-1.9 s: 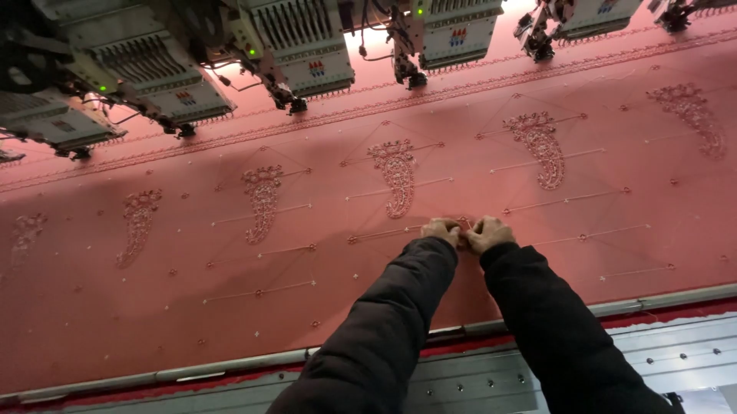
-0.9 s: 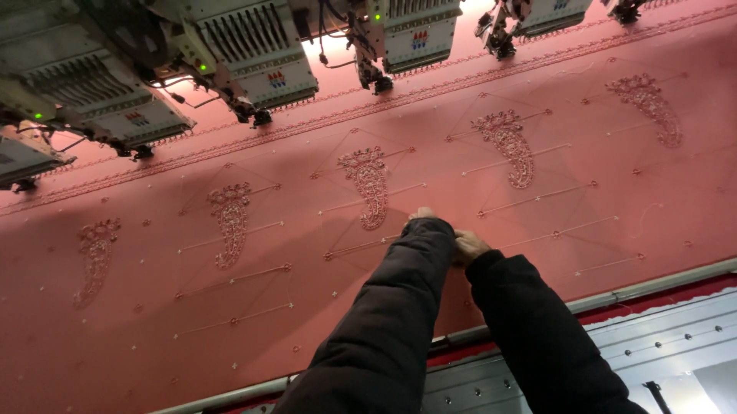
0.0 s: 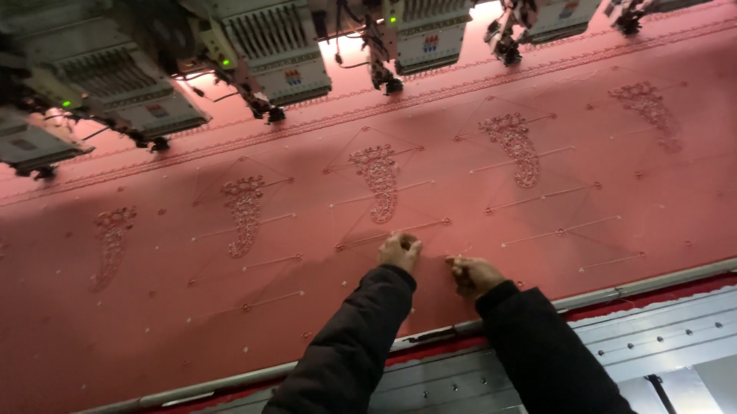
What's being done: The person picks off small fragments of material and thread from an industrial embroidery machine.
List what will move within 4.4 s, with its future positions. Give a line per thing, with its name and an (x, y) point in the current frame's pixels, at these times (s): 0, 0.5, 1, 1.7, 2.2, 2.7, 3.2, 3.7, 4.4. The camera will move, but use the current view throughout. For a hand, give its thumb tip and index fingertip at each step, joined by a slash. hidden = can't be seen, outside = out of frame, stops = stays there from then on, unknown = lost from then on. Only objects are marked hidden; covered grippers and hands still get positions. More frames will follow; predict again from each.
bunch of loose pink thread scraps: (458, 260) (439, 255) (435, 248) (423, 248) (386, 241) (400, 255) (451, 265) (419, 257) (429, 261)
left hand: (421, 243)/(414, 238) (428, 260)/(418, 254) (425, 269)/(417, 263) (373, 261)/(371, 258) (370, 258)/(372, 251) (393, 256)/(390, 248) (383, 270)/(384, 271) (422, 260)/(418, 260) (405, 276)/(407, 273)
right hand: (453, 260)/(449, 264) (436, 251)/(432, 256) (439, 234)/(438, 234) (429, 261)/(414, 244) (379, 254)/(385, 244) (398, 262)/(399, 262) (453, 261)/(443, 261) (416, 247)/(410, 251) (427, 248)/(422, 251)

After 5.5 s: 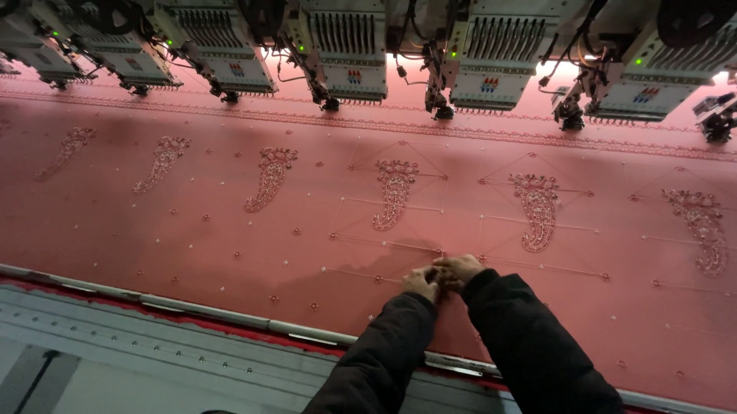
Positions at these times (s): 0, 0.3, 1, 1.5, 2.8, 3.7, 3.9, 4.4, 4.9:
bunch of loose pink thread scraps: (442, 270) (442, 265) (441, 279) (410, 276) (421, 288) (356, 268) (359, 274) (415, 298) (426, 279)
left hand: (434, 281)/(440, 272) (430, 280)/(438, 273) (429, 289)/(421, 273) (382, 283)/(381, 267) (365, 281)/(355, 263) (339, 266)/(350, 265) (347, 265)/(356, 266) (385, 280)/(385, 278) (415, 275)/(410, 273)
right hand: (439, 260)/(436, 263) (439, 255)/(430, 256) (445, 272)/(441, 276) (401, 290)/(412, 284) (419, 287)/(414, 287) (363, 287)/(360, 275) (364, 285)/(359, 276) (420, 301)/(409, 299) (432, 270)/(426, 272)

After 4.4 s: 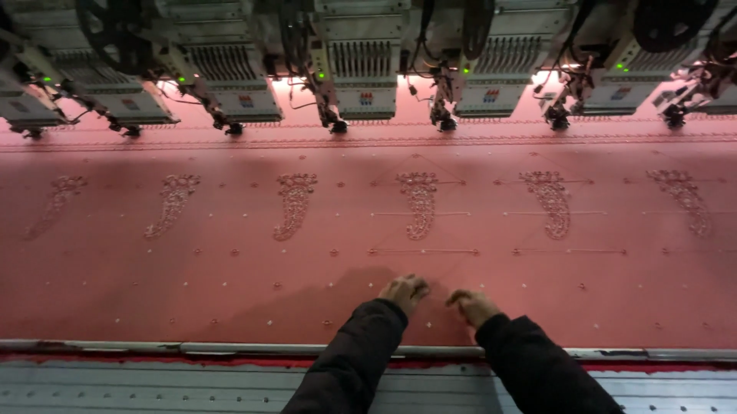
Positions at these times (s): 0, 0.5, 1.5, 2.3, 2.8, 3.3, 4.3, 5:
bunch of loose pink thread scraps: (454, 302) (459, 282) (471, 295) (407, 266) (409, 276) (463, 293) (456, 259) (472, 271)
left hand: (428, 288)/(426, 286) (449, 280)/(442, 279) (466, 317)/(470, 311) (394, 271)/(394, 265) (398, 275)/(404, 268) (434, 277)/(436, 264) (447, 261)/(442, 256) (463, 281)/(455, 279)
right hand: (460, 304)/(447, 304) (464, 272)/(458, 275) (472, 294)/(479, 293) (396, 283)/(406, 266) (408, 283)/(412, 287) (467, 289)/(458, 281) (465, 254)/(462, 250) (479, 268)/(478, 264)

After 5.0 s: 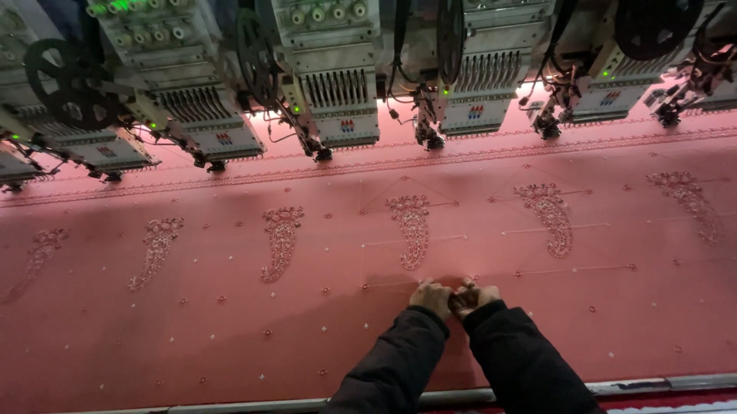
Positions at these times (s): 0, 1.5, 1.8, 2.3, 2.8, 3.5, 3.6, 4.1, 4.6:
bunch of loose pink thread scraps: (463, 290) (437, 309) (417, 291) (376, 280) (417, 281) (396, 274) (399, 277) (428, 299) (416, 269)
left hand: (456, 300)/(448, 298) (375, 281)/(372, 266) (368, 280)/(365, 280) (359, 274)/(362, 279) (394, 284)/(388, 274) (394, 287)/(395, 272) (394, 285)/(393, 280) (395, 276)/(389, 288) (404, 270)/(393, 259)
right hand: (470, 286)/(469, 282) (445, 304)/(435, 308) (418, 291)/(409, 288) (374, 290)/(365, 281) (418, 285)/(419, 282) (399, 290)/(404, 279) (404, 292)/(404, 281) (440, 306)/(427, 306) (418, 263)/(414, 259)

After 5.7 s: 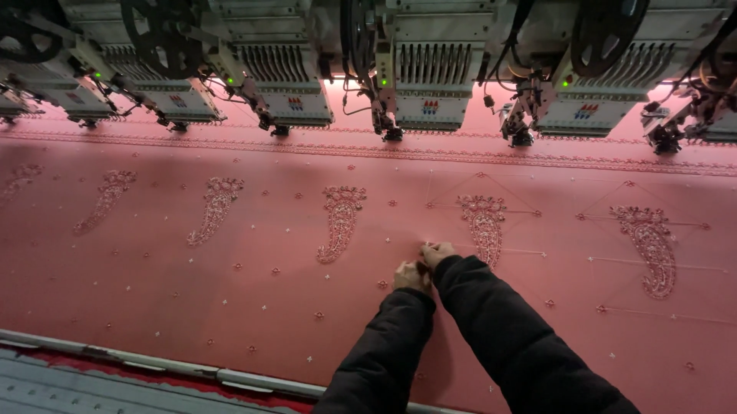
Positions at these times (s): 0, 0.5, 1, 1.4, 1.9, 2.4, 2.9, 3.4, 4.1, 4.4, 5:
bunch of loose pink thread scraps: (426, 253) (423, 257) (446, 291) (537, 284) (523, 262) (544, 272) (535, 284) (497, 247) (507, 258) (524, 283) (531, 239)
left hand: (431, 270)/(429, 270) (420, 277)/(425, 270) (446, 313)/(449, 308) (502, 298)/(506, 298) (547, 280)/(543, 277) (545, 305)/(541, 304) (523, 312)/(522, 314) (485, 285)/(483, 279) (438, 263)/(447, 255) (481, 279)/(481, 277) (529, 255)/(526, 250)
right hand: (421, 249)/(421, 255) (426, 251)/(414, 252) (450, 287)/(442, 289) (556, 268)/(548, 268) (517, 247)/(518, 251) (542, 259)/(543, 260) (543, 276)/(538, 277) (485, 261)/(497, 252) (498, 280)/(490, 280) (531, 292)/(524, 286) (529, 227)/(526, 230)

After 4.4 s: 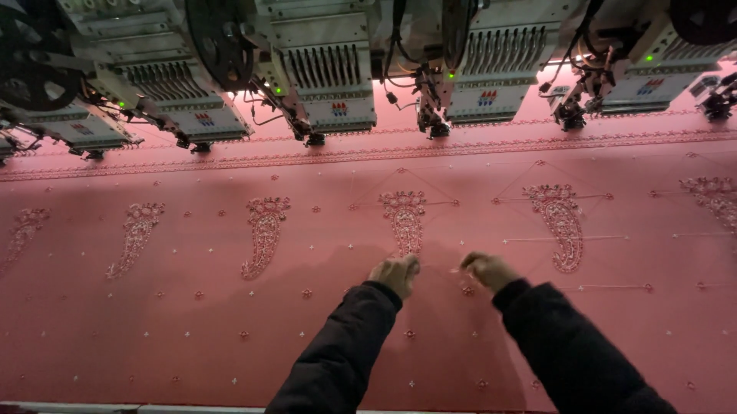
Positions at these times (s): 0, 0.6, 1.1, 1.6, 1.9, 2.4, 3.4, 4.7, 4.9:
bunch of loose pink thread scraps: (464, 269) (466, 225) (467, 227) (464, 221) (462, 222) (476, 257) (453, 272) (462, 275) (458, 260)
left hand: (416, 271)/(417, 270) (468, 241)/(466, 236) (453, 236)/(454, 234) (471, 235)/(468, 235) (466, 242)/(467, 243) (477, 272)/(478, 276) (375, 246)/(384, 235) (395, 264)/(387, 264) (396, 267)/(383, 265)
right hand: (472, 277)/(465, 272) (462, 214)/(461, 217) (471, 211)/(468, 217) (458, 217)/(459, 221) (461, 213)/(460, 219) (473, 253)/(472, 256) (442, 283)/(452, 280) (464, 276)/(454, 278) (457, 247)/(453, 253)

